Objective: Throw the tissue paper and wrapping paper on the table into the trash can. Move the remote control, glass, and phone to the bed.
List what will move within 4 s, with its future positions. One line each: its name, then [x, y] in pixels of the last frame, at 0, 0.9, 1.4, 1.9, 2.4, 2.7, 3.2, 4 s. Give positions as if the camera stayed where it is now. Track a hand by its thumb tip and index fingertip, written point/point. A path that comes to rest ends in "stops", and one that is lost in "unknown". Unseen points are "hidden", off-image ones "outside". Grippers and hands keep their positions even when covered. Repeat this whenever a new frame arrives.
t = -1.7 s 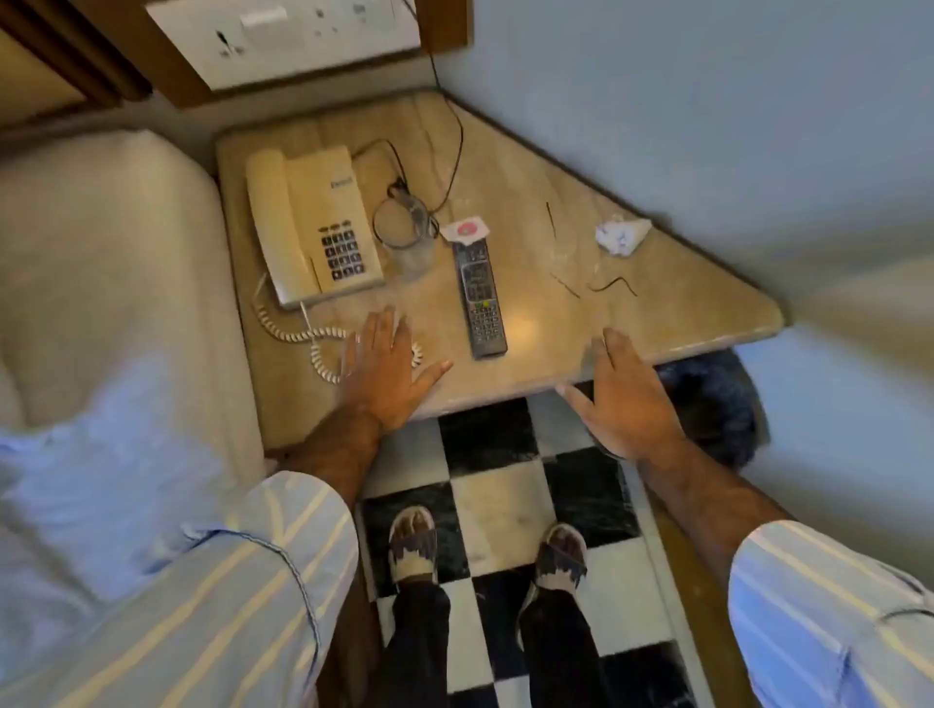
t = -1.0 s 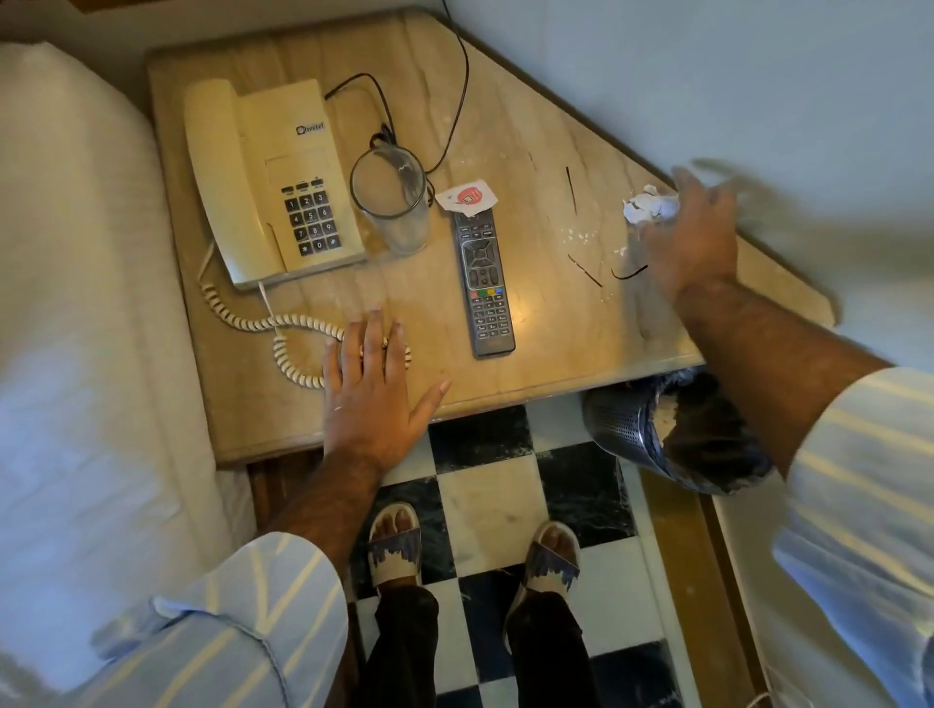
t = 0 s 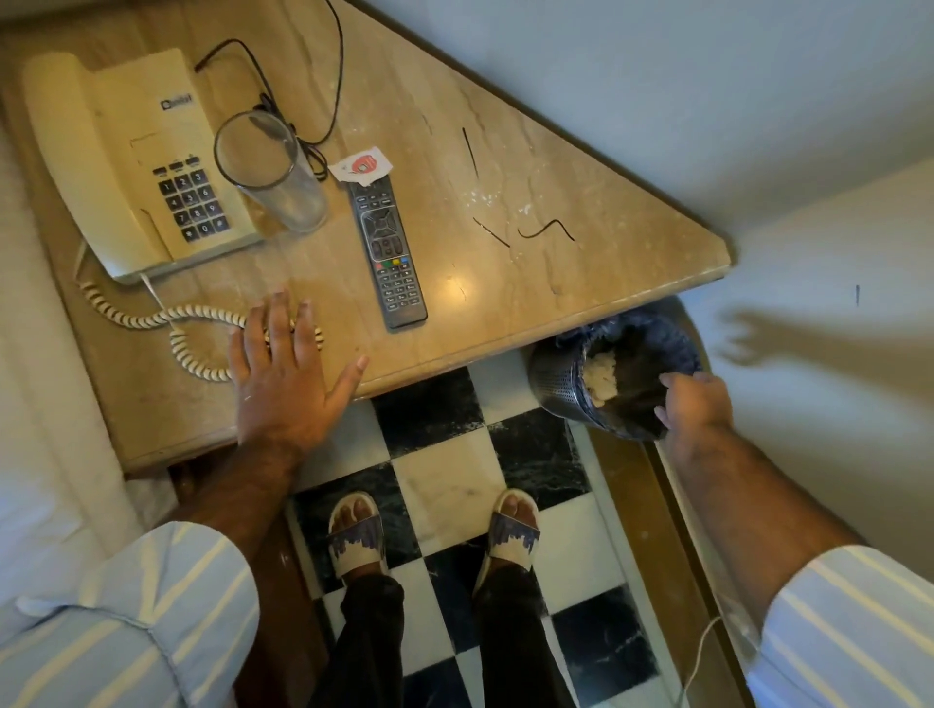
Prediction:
white wrapper with red logo: [362, 166] [363, 166] [548, 187] [631, 387] hidden hidden hidden hidden
black remote control: [387, 248] [387, 248] [387, 248] [387, 248] [387, 248] [387, 248] [379, 226] [113, 316]
left hand: [356, 357]/[294, 305] [355, 357]/[296, 304] [358, 359]/[299, 305] [356, 357]/[293, 305] [355, 355]/[293, 306] [360, 353]/[300, 307] [400, 250]/[352, 212] [156, 355]/[89, 332]
right hand: [663, 376]/[689, 368] [377, 148]/[403, 170] [565, 201]/[557, 211] [686, 387]/[677, 407] [443, 246]/[456, 190] [424, 243]/[436, 193] stops

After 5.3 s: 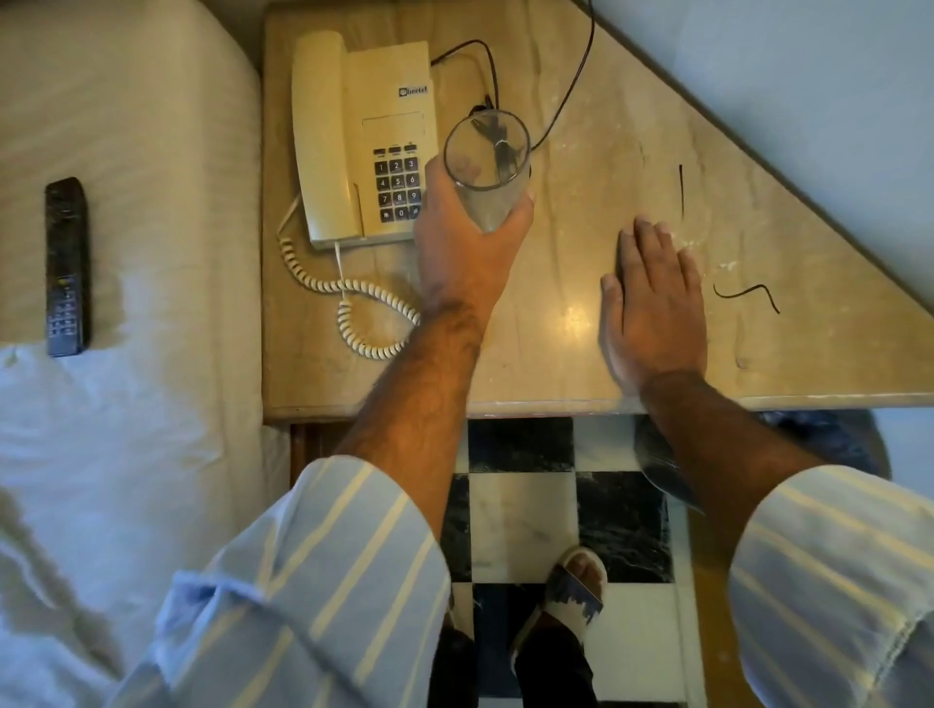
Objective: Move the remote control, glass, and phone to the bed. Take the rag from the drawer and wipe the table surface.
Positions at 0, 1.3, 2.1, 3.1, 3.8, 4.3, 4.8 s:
clear drinking glass: [487, 169] [83, 274] stops
beige corded telephone: [366, 140] [366, 144] [239, 439] [73, 451] stops
left hand: [529, 195]/[468, 166] [307, 156]/[264, 159] [98, 485]/[161, 471] [125, 466]/[119, 424] [404, 277]/[358, 236] [400, 277]/[355, 234] [395, 278]/[356, 236]
right hand: [615, 274]/[638, 224] [441, 161]/[476, 130] [241, 536]/[284, 441] [264, 425]/[280, 371] [454, 380]/[452, 380] [469, 404]/[467, 404] [463, 492]/[450, 504]

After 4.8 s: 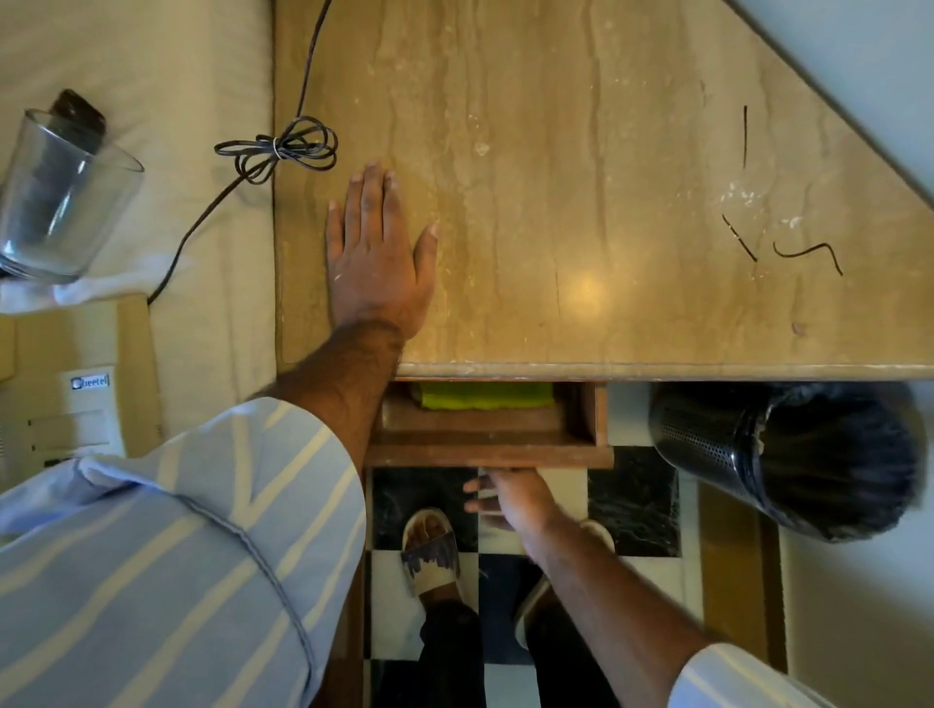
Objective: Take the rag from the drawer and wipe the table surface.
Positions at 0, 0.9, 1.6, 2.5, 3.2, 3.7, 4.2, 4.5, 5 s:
green rag: [485, 396] [460, 408] [535, 228] [534, 219] [534, 219] [532, 225] [750, 120] [708, 261] [729, 132]
right hand: [484, 460]/[469, 472] [515, 412]/[509, 406] [537, 171]/[506, 133] unknown

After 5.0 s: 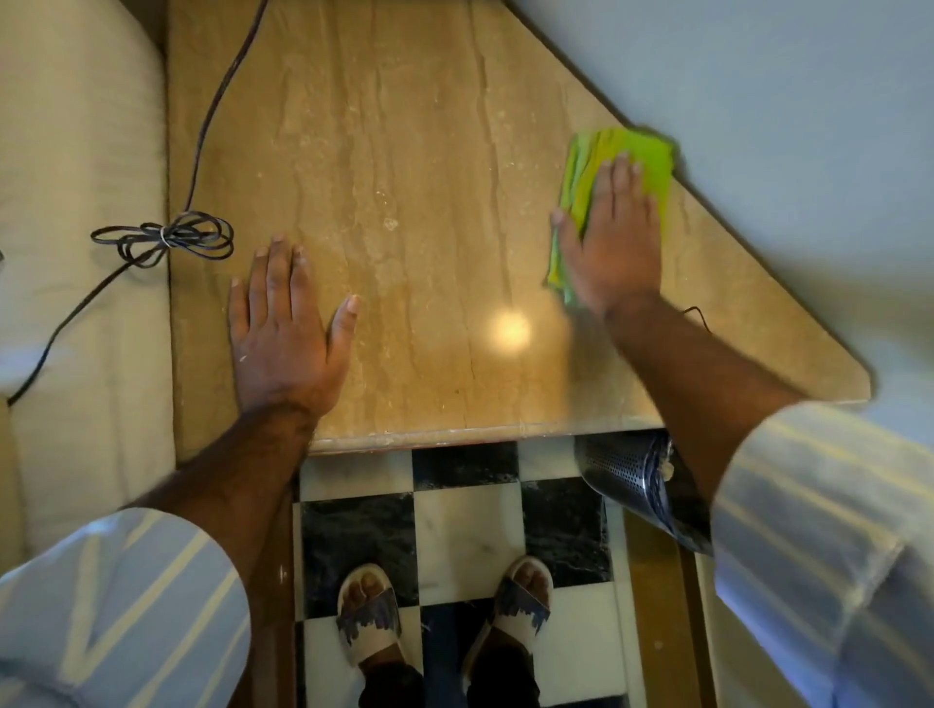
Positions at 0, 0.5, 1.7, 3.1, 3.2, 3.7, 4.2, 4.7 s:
green rag: [613, 207] [612, 188] [772, 348] [694, 341] [750, 345] [690, 277] [303, 122] [553, 146]
right hand: [561, 212]/[612, 165] [566, 185]/[619, 142] [731, 325]/[804, 329] [650, 352]/[692, 308] [719, 350]/[765, 314] [643, 252]/[703, 236] [252, 158]/[254, 95] [505, 164]/[539, 111]

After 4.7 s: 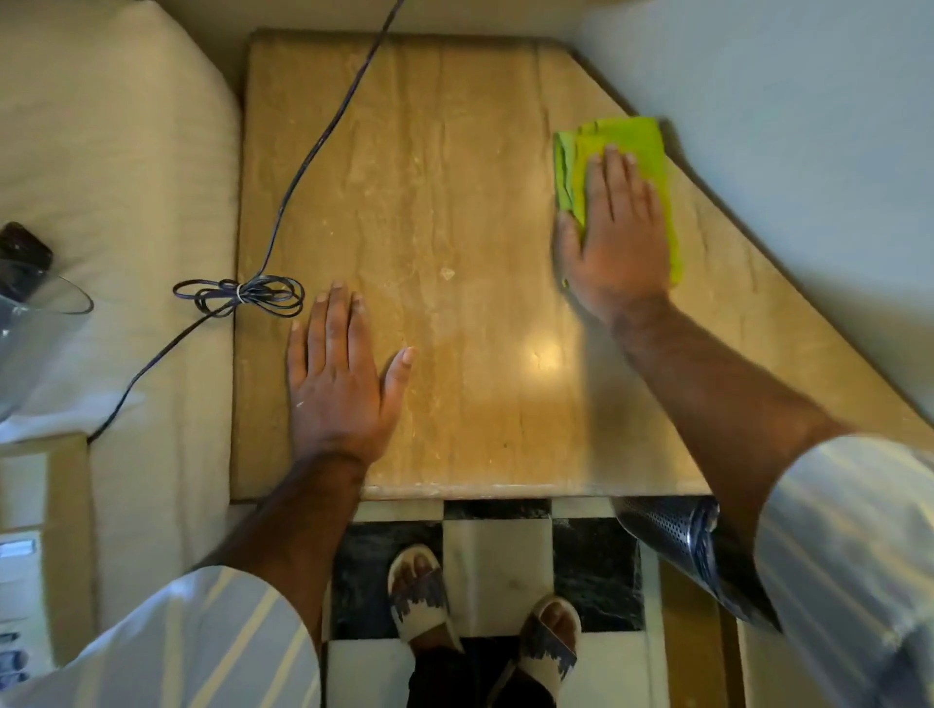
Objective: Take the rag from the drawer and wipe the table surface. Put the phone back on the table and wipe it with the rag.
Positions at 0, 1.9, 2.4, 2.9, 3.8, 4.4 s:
beige corded telephone: [37, 562] [244, 475] [376, 173] [355, 179] stops
green rag: [616, 197] [674, 343] [674, 343] [674, 343] [489, 261] [311, 183]
left hand: [398, 346]/[346, 299] [141, 517]/[158, 471] [302, 142]/[298, 165] [322, 173]/[268, 157] [473, 244]/[473, 242] [374, 219]/[275, 137]
right hand: [567, 218]/[604, 164] [353, 456]/[365, 414] [441, 193]/[439, 164] [465, 214]/[477, 174] [520, 255]/[520, 244] [391, 292]/[432, 176]

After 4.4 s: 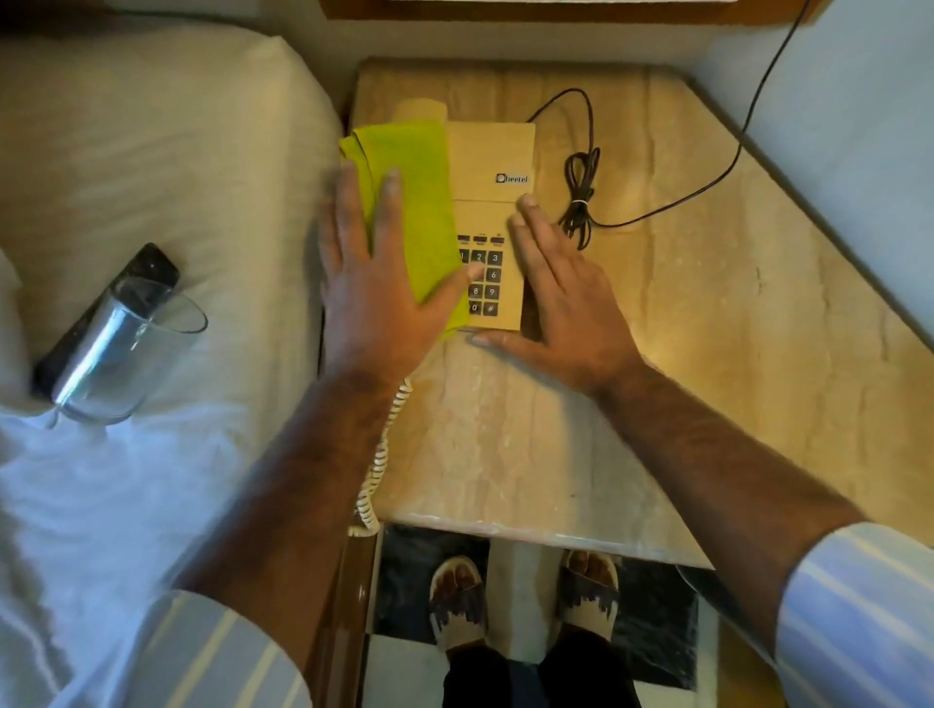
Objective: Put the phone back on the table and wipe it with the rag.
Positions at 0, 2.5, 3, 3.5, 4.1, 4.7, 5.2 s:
green rag: [409, 219] [493, 195] [498, 151] [496, 266] [422, 101] [461, 350] [474, 396]
left hand: [465, 258]/[380, 175] [478, 254]/[470, 186] [502, 194]/[481, 126] [485, 323]/[486, 250] [414, 114]/[406, 78] [457, 405]/[451, 340] [265, 340]/[209, 293]
right hand: [474, 328]/[526, 213] [488, 326]/[529, 224] [483, 328]/[531, 220] [493, 322]/[520, 241] [478, 333]/[528, 217] [535, 346]/[585, 267] [574, 405]/[628, 342]

